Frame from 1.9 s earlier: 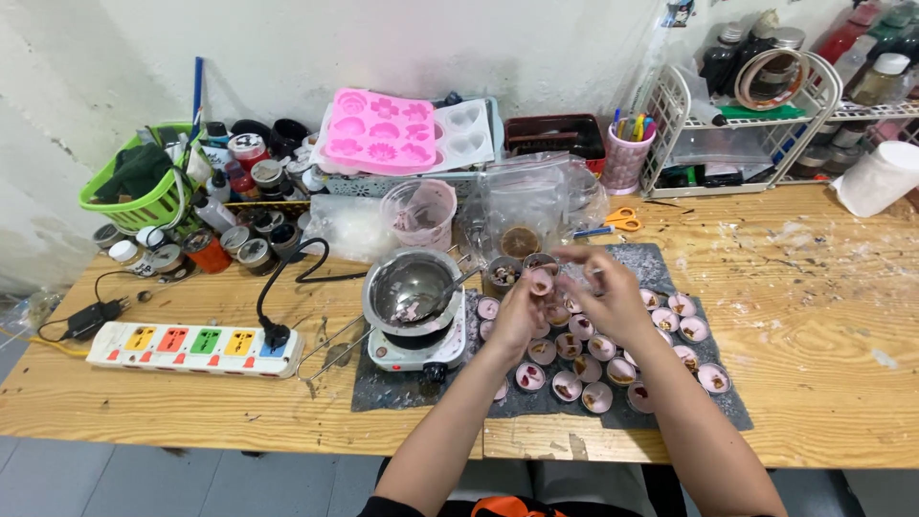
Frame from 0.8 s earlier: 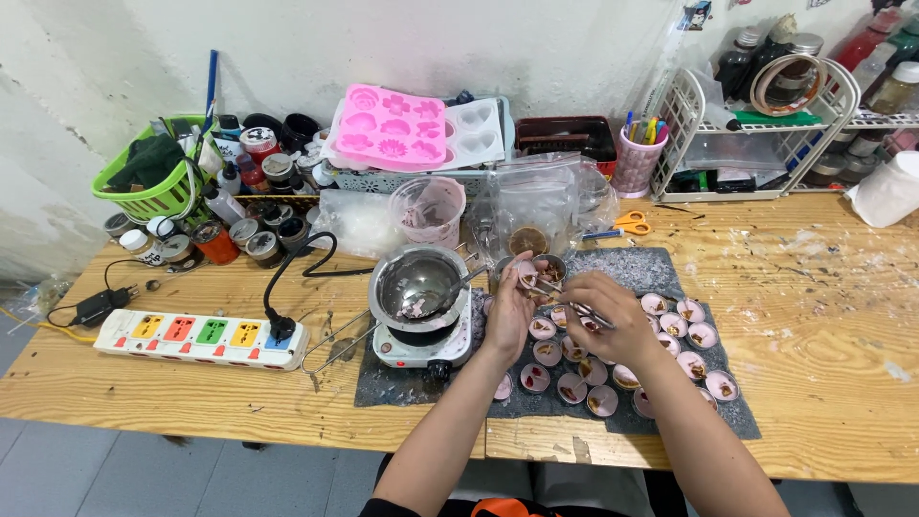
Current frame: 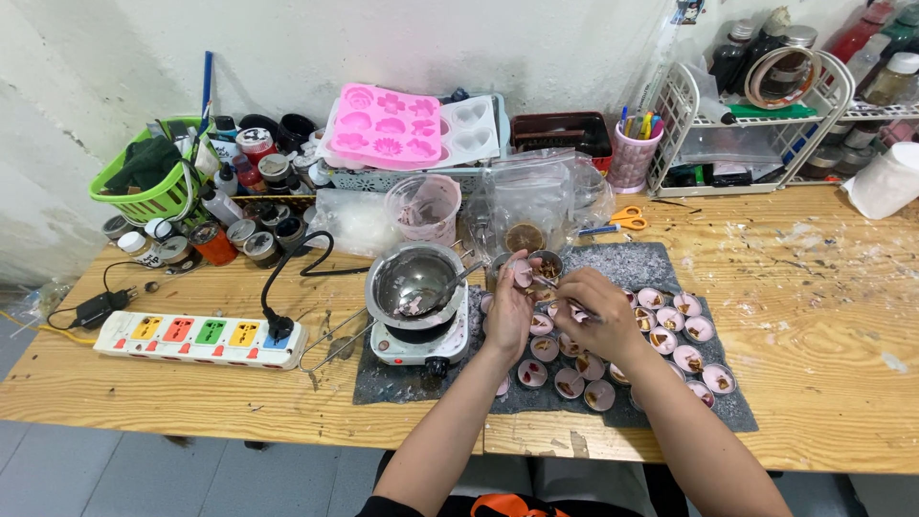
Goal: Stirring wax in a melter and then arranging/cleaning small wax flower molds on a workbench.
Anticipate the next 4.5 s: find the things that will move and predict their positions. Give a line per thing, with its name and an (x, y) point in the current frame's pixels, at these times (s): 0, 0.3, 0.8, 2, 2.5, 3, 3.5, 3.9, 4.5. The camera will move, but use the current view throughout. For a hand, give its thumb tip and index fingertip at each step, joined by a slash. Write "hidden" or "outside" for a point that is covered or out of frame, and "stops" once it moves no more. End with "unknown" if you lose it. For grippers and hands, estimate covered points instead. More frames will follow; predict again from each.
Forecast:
metal tweezers: (566, 296) (616, 270) (595, 265) (542, 262) (551, 271) (584, 294) (617, 283) (587, 303) (570, 302)
pink wax tealight: (521, 271) (512, 276) (511, 275) (517, 303) stops
pink wax tealight: (540, 323) (540, 323) (540, 323) hidden (541, 319) (549, 293) (535, 285) stops
left hand: (505, 270)/(524, 251) (498, 270)/(505, 257) (497, 271)/(509, 258) (549, 379)/(521, 352) (552, 369)/(523, 357) (534, 282)/(551, 288) (518, 273)/(542, 270) stops
right hand: (558, 305)/(560, 294) (587, 270)/(589, 267) (585, 267)/(587, 261) (519, 315)/(532, 292) (535, 334)/(550, 309) (555, 298)/(574, 287) (602, 273)/(584, 267) (563, 302)/(570, 292) (560, 302)/(564, 294)

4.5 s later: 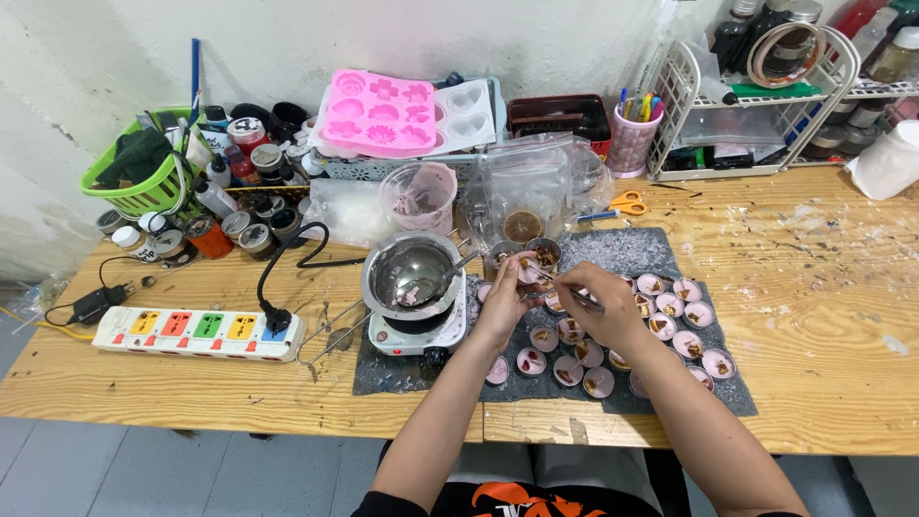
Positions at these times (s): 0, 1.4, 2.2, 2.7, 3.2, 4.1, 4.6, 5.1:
metal tweezers: (567, 287) (591, 253) (585, 253) (588, 249) (616, 244) (596, 261) stops
pink wax tealight: (528, 270) (527, 270) (528, 314) hidden hidden hidden hidden hidden
pink tealight with brown petal: (543, 337) (543, 337) (543, 337) (543, 338) (541, 294) (537, 282) stops
left hand: (509, 260)/(535, 255) (542, 278)/(527, 252) (527, 330)/(533, 296) (552, 350)/(541, 320) (552, 307)/(543, 274) (549, 294)/(531, 270) stops
right hand: (557, 287)/(560, 279) (584, 251)/(585, 248) (581, 251)/(584, 249) (586, 247)/(588, 247) (601, 243)/(598, 241) (584, 255)/(594, 260) (586, 255)/(598, 260) (590, 248)/(599, 253)

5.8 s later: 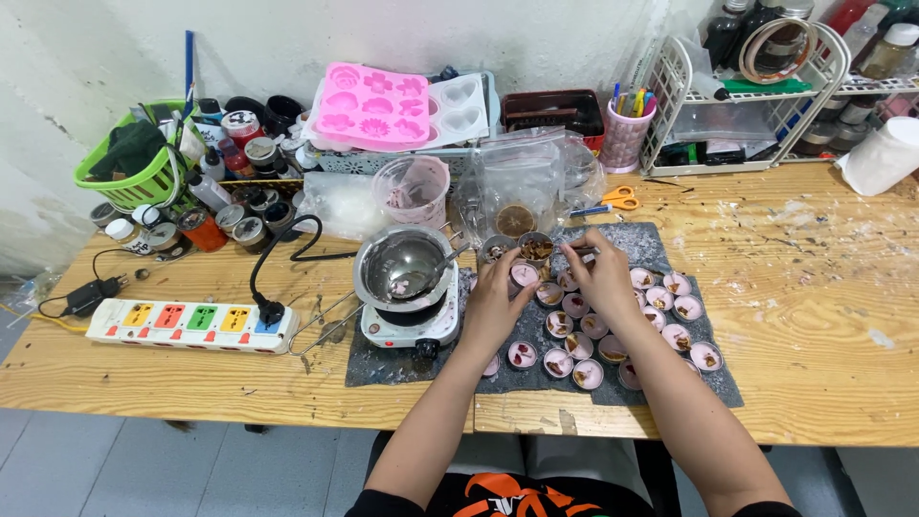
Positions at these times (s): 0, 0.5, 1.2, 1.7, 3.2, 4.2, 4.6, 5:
metal tweezers: (577, 250) (595, 245) (597, 245) (593, 247) (575, 284) (581, 281) (586, 278) (592, 273)
pink tealight with brown petal: (524, 273) (534, 311) (524, 335) (516, 334) stops
pink tealight with red petals: (521, 355) (521, 355) (519, 358) (518, 360) (534, 270) stops
left hand: (536, 286)/(515, 249) (546, 330)/(539, 283) (543, 360)/(532, 323) (529, 375)/(503, 335) (552, 284)/(531, 256) stops
right hand: (563, 245)/(577, 249) (578, 241)/(588, 245) (576, 242)/(587, 246) (575, 245)/(587, 252) (557, 282)/(570, 279) (563, 273)/(576, 272) (565, 271)/(581, 270) (573, 266)/(590, 266)

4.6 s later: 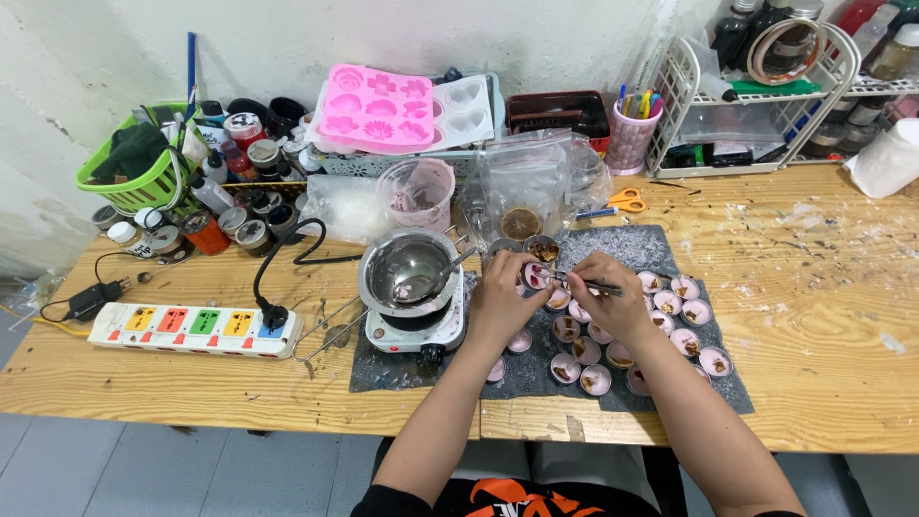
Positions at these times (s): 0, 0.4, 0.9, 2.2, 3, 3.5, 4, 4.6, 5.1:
metal tweezers: (589, 283) (594, 277) (588, 280) (606, 252) (582, 250) stops
pink tealight with red petals: (537, 274) (537, 274) (535, 271) (524, 269) (535, 273) (546, 281) (524, 366) stops
left hand: (555, 289)/(534, 263) (555, 288)/(534, 262) (548, 286)/(536, 256) (541, 279)/(519, 255) (550, 289)/(531, 248) (556, 304)/(550, 267) (528, 385)/(528, 351) (545, 306)/(542, 290) (548, 294)/(531, 275)
right hand: (567, 276)/(583, 275) (575, 271)/(592, 270) (575, 273)/(591, 273) (583, 243)/(596, 246) (566, 249)/(574, 248) (573, 247)/(583, 245) (574, 245)/(584, 246) (579, 250)/(592, 254) (573, 254)/(586, 257)

